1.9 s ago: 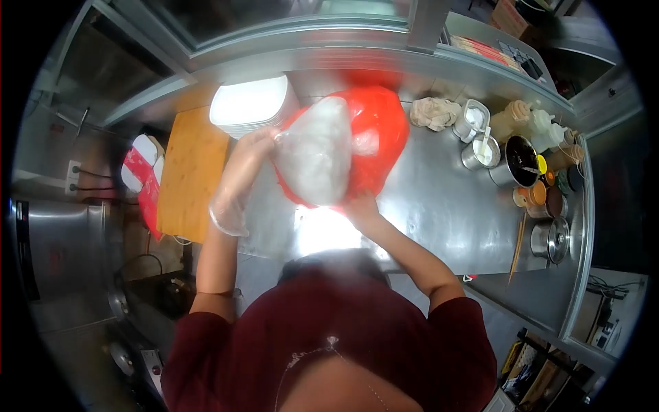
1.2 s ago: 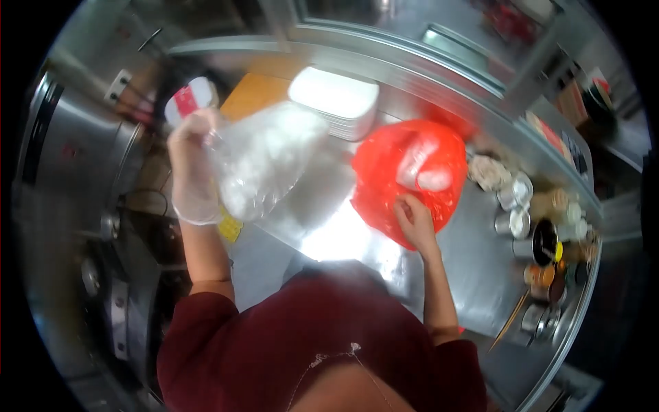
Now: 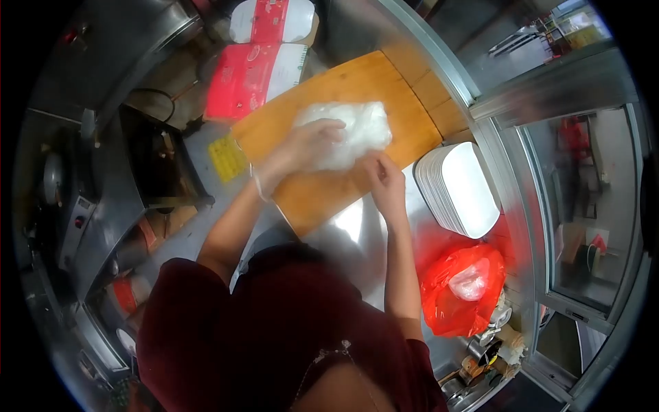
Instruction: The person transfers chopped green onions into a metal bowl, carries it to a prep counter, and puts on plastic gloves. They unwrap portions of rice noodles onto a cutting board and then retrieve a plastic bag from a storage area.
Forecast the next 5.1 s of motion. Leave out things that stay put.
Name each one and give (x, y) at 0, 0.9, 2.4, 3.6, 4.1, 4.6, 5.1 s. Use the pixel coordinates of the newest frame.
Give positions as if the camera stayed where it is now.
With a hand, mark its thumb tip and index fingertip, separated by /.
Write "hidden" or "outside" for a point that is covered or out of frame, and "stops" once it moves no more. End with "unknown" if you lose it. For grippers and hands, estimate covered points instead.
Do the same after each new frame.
clear plastic bag of rice noodles: (345, 135) (331, 124) (331, 132) (327, 132) (333, 134) stops
left hand: (332, 142)/(341, 129) (325, 140)/(331, 129) (330, 153)/(333, 145) (340, 155)/(341, 153) (336, 162)/(337, 156) (338, 158)/(337, 150) (343, 138)/(343, 140)
right hand: (366, 165)/(367, 155) (349, 137)/(346, 143) (359, 159)/(361, 167) (370, 172)/(369, 183) (304, 193)/(305, 190) (350, 177)/(354, 162) (358, 156)/(361, 149)

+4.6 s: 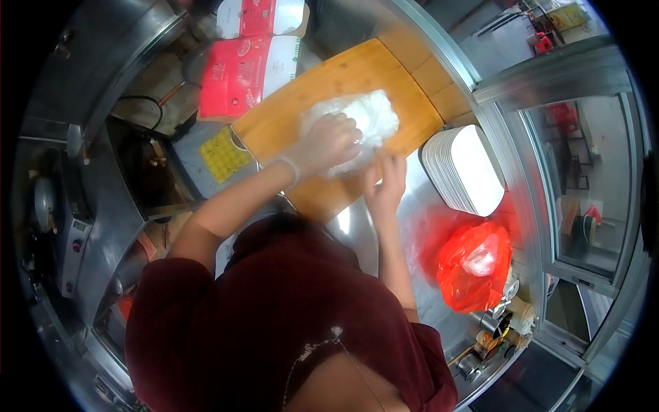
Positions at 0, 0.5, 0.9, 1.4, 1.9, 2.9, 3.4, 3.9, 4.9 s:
clear plastic bag of rice noodles: (351, 127) (350, 127) (351, 129) (351, 132) (351, 134) (347, 149) (370, 188) (403, 208) (410, 199)
thick stack of white rice noodle sheets: hidden hidden hidden hidden hidden hidden (359, 196) (384, 236) (390, 213)
left hand: (355, 149)/(353, 141) (361, 129)/(360, 130) (372, 137)/(377, 122) (311, 120)/(306, 111) (366, 114)/(386, 86) (329, 106)/(334, 109) (376, 156)/(388, 154) (418, 242)/(432, 236) (382, 231)/(398, 192)
right hand: (372, 167)/(376, 152) (375, 145)/(377, 138) (408, 131)/(412, 129) (423, 159)/(434, 145) (398, 138)/(407, 123) (338, 183)/(367, 146) (352, 216)/(382, 186) (374, 257)/(395, 233) (392, 234)/(402, 201)

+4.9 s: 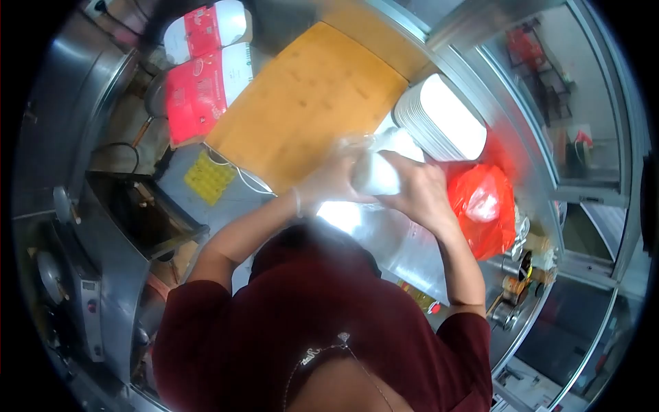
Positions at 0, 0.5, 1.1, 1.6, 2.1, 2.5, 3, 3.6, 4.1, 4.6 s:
clear plastic bag of rice noodles: (393, 160) (371, 152) stops
thick stack of white rice noodle sheets: (375, 173) (298, 102) (275, 107) (282, 111) (316, 111) (323, 118) (322, 117) (325, 118) (324, 122) (318, 126)
left hand: (373, 195)/(377, 152) (277, 77)/(290, 83) (240, 103)/(255, 107) (253, 115)/(266, 114) (310, 130)/(313, 117) (314, 130)/(316, 125) (319, 117)/(315, 123) (325, 124)/(323, 124) (324, 129)/(325, 125) (301, 118)/(305, 115)
right hand: (382, 192)/(381, 155) (304, 81)/(304, 61) (283, 145)/(270, 108) (285, 153)/(285, 108) (313, 149)/(339, 105) (316, 139)/(345, 111) (321, 139)/(345, 112) (329, 122)/(342, 102) (327, 127)/(344, 109) (347, 131)/(354, 115)

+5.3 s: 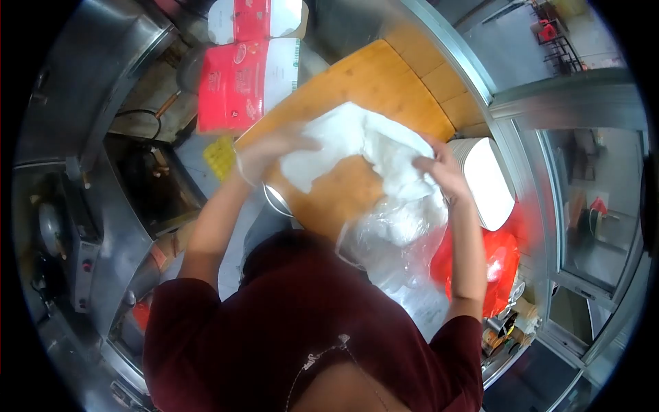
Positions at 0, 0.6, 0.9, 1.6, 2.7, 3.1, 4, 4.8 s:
thick stack of white rice noodle sheets: (356, 139) (331, 120) (328, 119) (310, 123) (292, 137) (298, 132) (326, 116) (326, 116)
thin white rice noodle sheet: hidden hidden hidden (337, 111) (329, 152) (368, 153) (423, 154) (387, 147)
left hand: (320, 147)/(328, 136) (283, 143)/(280, 136) (285, 143)/(289, 137) (299, 105)/(318, 107) (305, 147)/(314, 147) (318, 140)/(331, 140) (369, 132)/(381, 127) (363, 153)/(375, 150)
right hand: (417, 164)/(409, 138) (382, 70)/(393, 71) (371, 76)/(378, 74) (316, 140)/(316, 125) (341, 143)/(341, 133) (395, 151)/(395, 139) (432, 152)/(431, 142) (369, 161)/(379, 152)

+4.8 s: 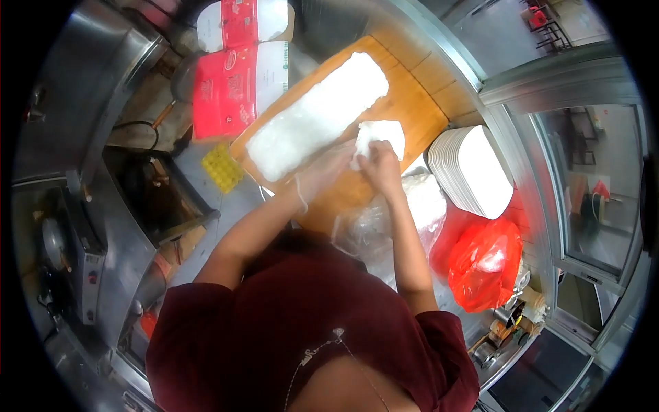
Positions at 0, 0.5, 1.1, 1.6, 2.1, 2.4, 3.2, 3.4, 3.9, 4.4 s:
clear plastic bag of rice noodles: (408, 214) (408, 214) (408, 214) (408, 214) (408, 214) (408, 214) (415, 221) (416, 222) (445, 249) (441, 242)
thin white rice noodle sheet: (379, 141) (375, 142) (380, 142) (382, 143) (371, 138) (356, 165) stops
left hand: (355, 149)/(367, 145) (357, 150)/(365, 146) (370, 147)/(377, 146) (366, 143)/(369, 140) (302, 158)/(308, 152) (299, 196)/(303, 187) (349, 232)/(341, 234) (385, 243)/(381, 246) (457, 269)/(452, 261) (459, 297)/(467, 277)
right hand: (361, 156)/(371, 147) (370, 148)/(372, 143) (374, 151)/(382, 140) (412, 138)/(406, 135) (462, 121)/(451, 116) (431, 126)/(424, 123) (418, 265)/(443, 247) (417, 267)/(427, 262) (507, 282)/(496, 289) (468, 299)/(471, 290)

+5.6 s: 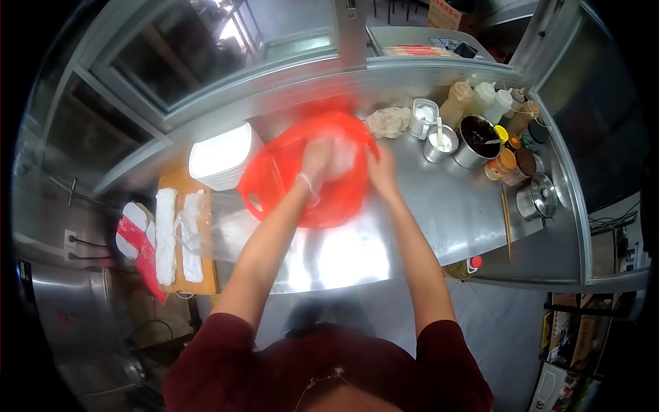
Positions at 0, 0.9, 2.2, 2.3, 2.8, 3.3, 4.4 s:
red plastic bag: (309, 173) (407, 345) (359, 369) (356, 366) (390, 397) outside (600, 335)
second clear bag of rice noodles: (334, 157) (311, 405) (274, 269) stops
left hand: (336, 144)/(334, 150) outside (275, 287)/(266, 277) (287, 314)/(282, 299) (377, 405)/(386, 399) outside (612, 329)/(611, 330)
right hand: (367, 150)/(370, 145) (416, 392)/(417, 390) (367, 391)/(365, 391) (364, 387)/(363, 385) (358, 411)/(364, 408) outside (593, 354)/(594, 343)

